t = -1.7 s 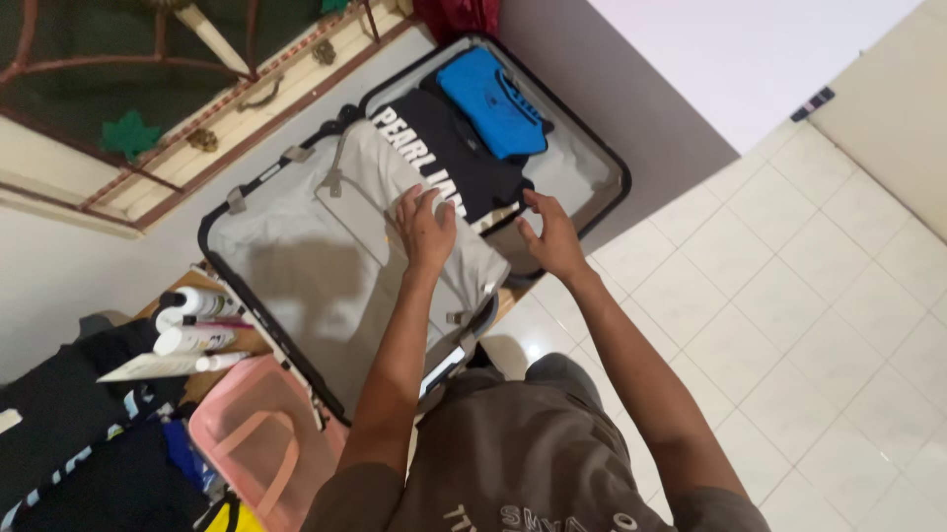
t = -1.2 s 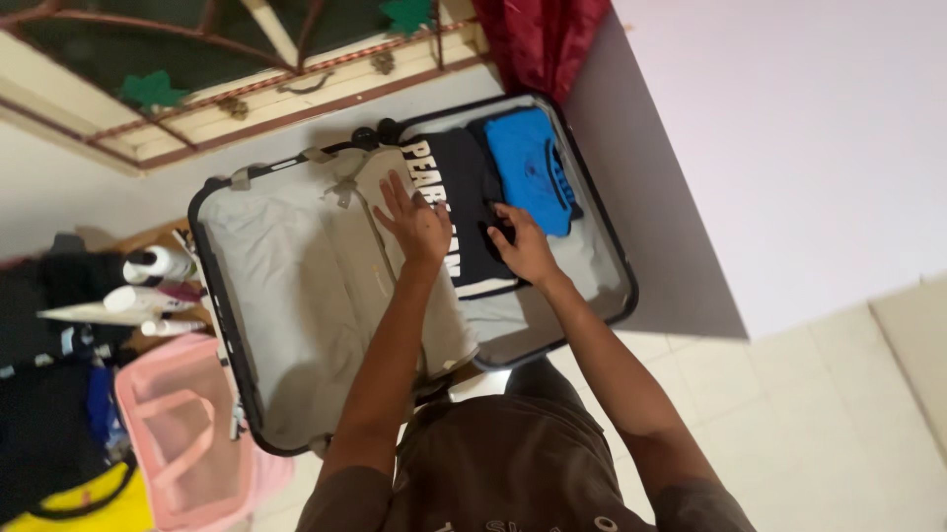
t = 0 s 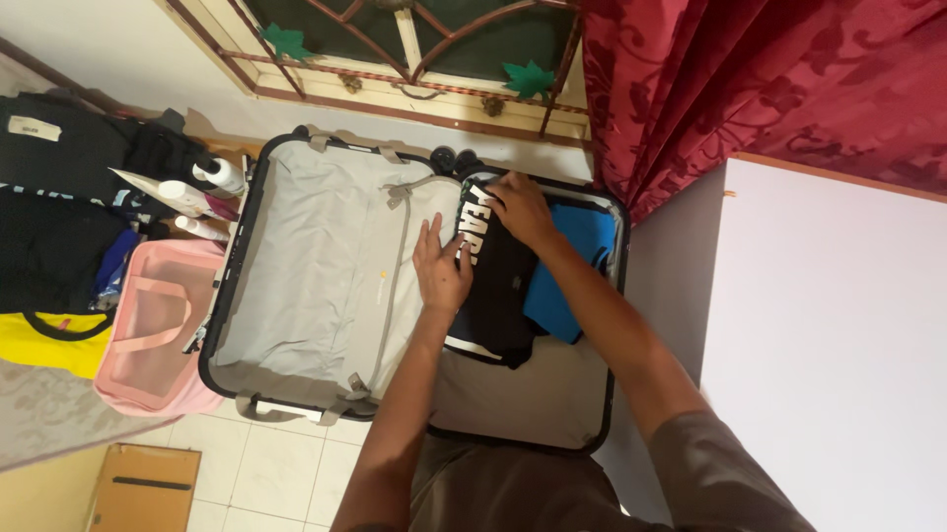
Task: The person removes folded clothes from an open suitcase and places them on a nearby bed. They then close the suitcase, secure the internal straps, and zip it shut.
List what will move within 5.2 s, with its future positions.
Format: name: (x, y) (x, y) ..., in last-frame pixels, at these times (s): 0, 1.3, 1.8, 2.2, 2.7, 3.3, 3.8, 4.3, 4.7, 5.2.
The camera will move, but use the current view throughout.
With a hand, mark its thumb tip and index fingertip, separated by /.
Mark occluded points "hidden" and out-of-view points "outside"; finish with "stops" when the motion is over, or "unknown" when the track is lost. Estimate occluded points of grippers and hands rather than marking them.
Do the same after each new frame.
black Pearl Jam T-shirt: (494, 273) (401, 207) (403, 238) (399, 265) (300, 357) (190, 410) (107, 382) (115, 338) (98, 223) (83, 156)
gray suitcase divider flap: (407, 288) (382, 281) stops
left hand: (467, 246)/(463, 235) (372, 205)/(366, 185) (307, 221)/(328, 219) (315, 253)/(320, 229) (177, 378)/(193, 365) (45, 462)/(55, 441) outside outside outside outside
right hand: (486, 202)/(488, 189) (444, 268)/(439, 227) (465, 282)/(476, 267) (440, 287)/(447, 283) (352, 373)/(354, 362) (245, 403)/(250, 386) (129, 389)/(140, 368) (139, 355)/(153, 344) (127, 230)/(140, 219) (90, 159)/(97, 124)

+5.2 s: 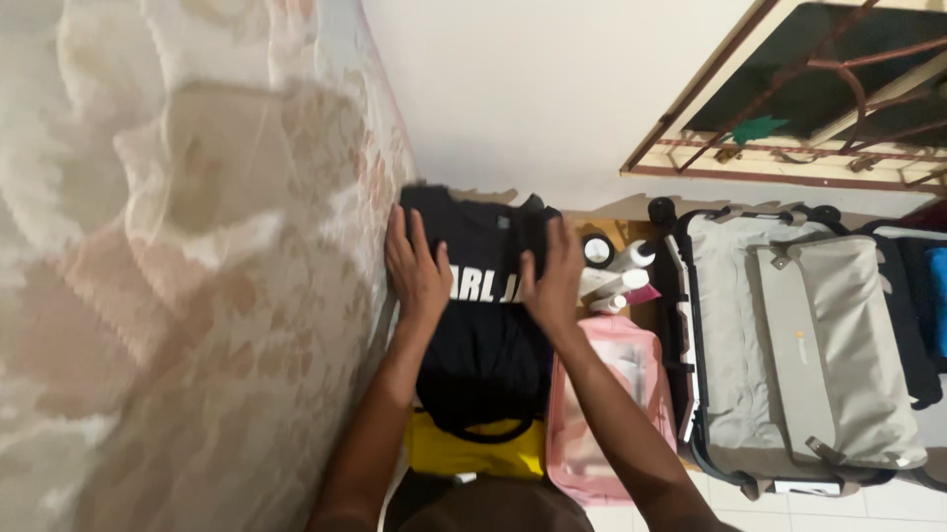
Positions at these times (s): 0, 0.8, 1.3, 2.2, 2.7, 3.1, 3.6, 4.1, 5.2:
black Pearl Jam T-shirt: (478, 251) (466, 249) (457, 267) (480, 269) stops
black T-shirt with gray print: (909, 318) (909, 318) (909, 318) (909, 318) (909, 318) (909, 318) (909, 318) (909, 318) outside
gray suitcase divider flap: (833, 352) (833, 352) (833, 352) (833, 352) (833, 352) (833, 352) (833, 352) (833, 352) (830, 373)
left hand: (441, 245)/(413, 213) (444, 247)/(423, 218) (431, 285)/(418, 261) (608, 513)/(617, 486) outside outside (944, 455)/(931, 439) outside/(938, 397) (926, 340)/(910, 320)
right hand: (528, 255)/(555, 221) (465, 247)/(483, 213) (474, 290)/(487, 255) outside outside outside outside (945, 440)/outside (924, 305)/(928, 284)

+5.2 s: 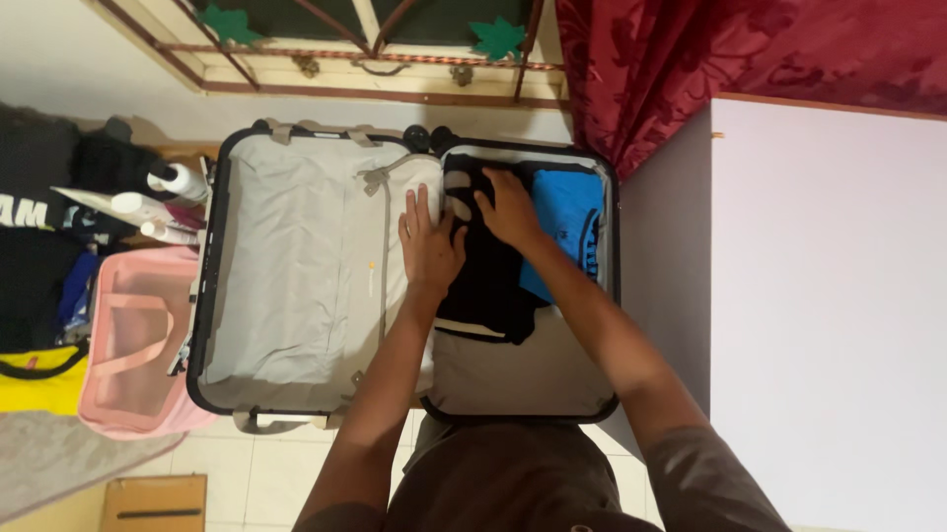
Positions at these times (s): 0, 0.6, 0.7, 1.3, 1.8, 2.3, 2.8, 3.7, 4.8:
black T-shirt with gray print: (488, 263) (483, 265) (484, 265) (463, 258) (379, 234) (385, 262) (396, 329) (219, 461) outside
gray suitcase divider flap: (397, 273) (394, 275) (394, 275) (439, 264) stops
left hand: (462, 231)/(451, 210) (465, 224)/(436, 201) (472, 228)/(435, 201) (459, 211)/(443, 192) (337, 239)/(323, 213) (299, 280)/(317, 263) (309, 327)/(314, 305) (104, 526)/(86, 505) outside
right hand: (478, 194)/(486, 170) (470, 178)/(471, 157) (484, 179)/(484, 156) (461, 204)/(490, 162) (395, 313)/(400, 259) (435, 325)/(444, 300) (432, 376)/(438, 365) (275, 448)/(284, 435) (41, 280)/(52, 239)

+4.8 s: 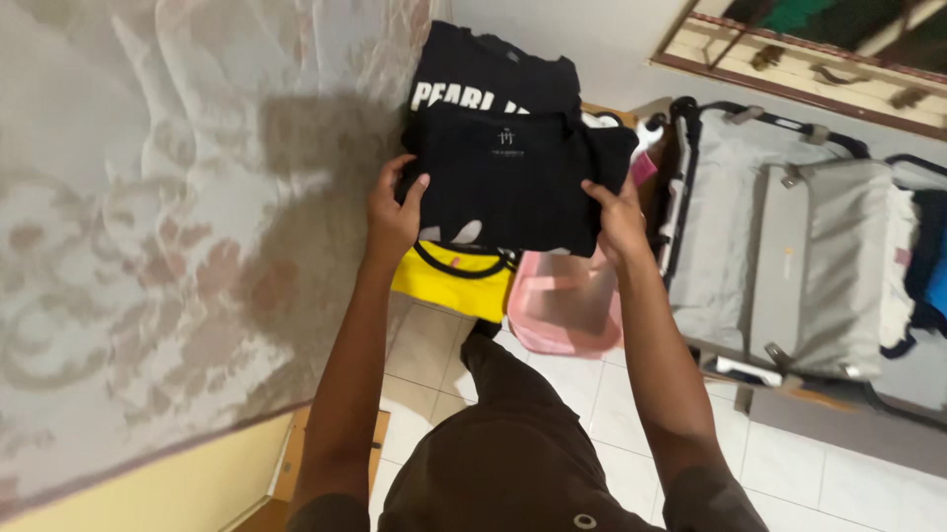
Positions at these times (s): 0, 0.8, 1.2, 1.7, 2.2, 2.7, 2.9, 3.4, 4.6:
black T-shirt with gray print: (511, 180) (494, 109) (485, 109) (487, 106) (486, 93) (493, 115) stops
left hand: (426, 176)/(414, 156) (430, 61)/(417, 27) (464, 68)/(450, 30) (463, 69)/(441, 33) (469, 58)/(437, 30) (464, 171)/(464, 166) (477, 209)/(474, 226) (598, 353)/(610, 308) outside
right hand: (587, 187)/(601, 153) (556, 84)/(601, 54) (498, 81)/(520, 49) (502, 89)/(523, 57) (488, 79)/(527, 47) (526, 173)/(536, 152) (585, 222)/(598, 205) (688, 401)/(718, 397) outside

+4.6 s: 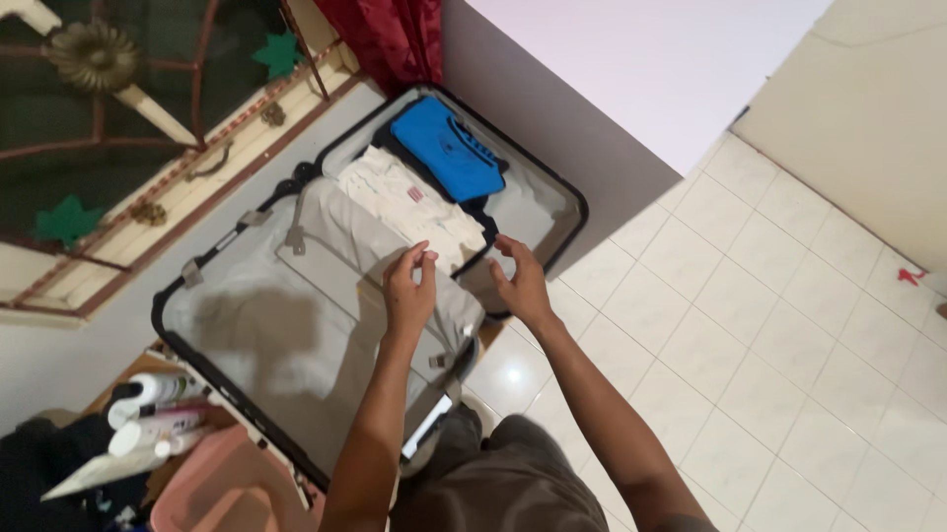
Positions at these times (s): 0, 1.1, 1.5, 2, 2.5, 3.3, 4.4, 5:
plain black T-shirt: (407, 155) (420, 164) (431, 157) (393, 161) (379, 184) (373, 320) outside outside
blue T-shirt: (448, 149) (426, 126) (453, 119) (434, 146) (424, 147) (420, 159) stops
left hand: (432, 255)/(428, 243) (423, 155)/(414, 164) (428, 138)/(424, 160) (391, 136)/(387, 141) (367, 178)/(361, 176) (311, 388)/(314, 368) outside outside
right hand: (492, 261)/(499, 235) (460, 128)/(453, 121) (481, 116)/(473, 110) (452, 173)/(445, 148) (464, 168)/(473, 147) (431, 299)/(420, 279) outside outside

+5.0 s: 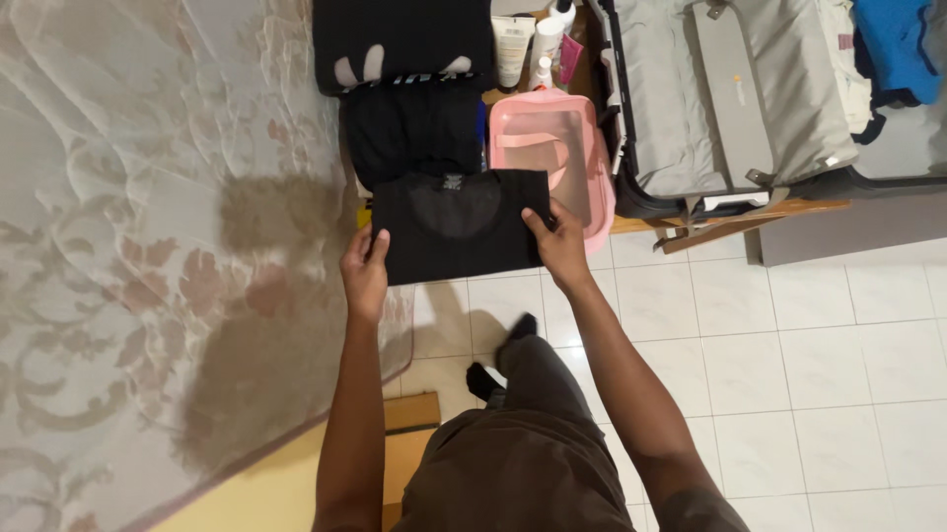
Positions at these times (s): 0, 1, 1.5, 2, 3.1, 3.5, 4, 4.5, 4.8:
plain black T-shirt: (460, 226) (449, 173) (440, 172) (443, 164) (410, 154) stops
left hand: (384, 234)/(381, 221) (382, 172)/(366, 163) (422, 166)/(400, 137) (419, 161)/(398, 134) (460, 269)/(450, 241) (553, 333)/(559, 313) (751, 313)/(750, 300) (857, 232)/(853, 218) (914, 164)/(909, 151)
right hand: (524, 210)/(522, 200) (504, 148)/(526, 130) (446, 168)/(463, 124) (469, 158)/(468, 143) (533, 280)/(544, 262) (613, 368)/(636, 355) (785, 377)/(813, 368) (902, 296)/(922, 284) (939, 230)/outside

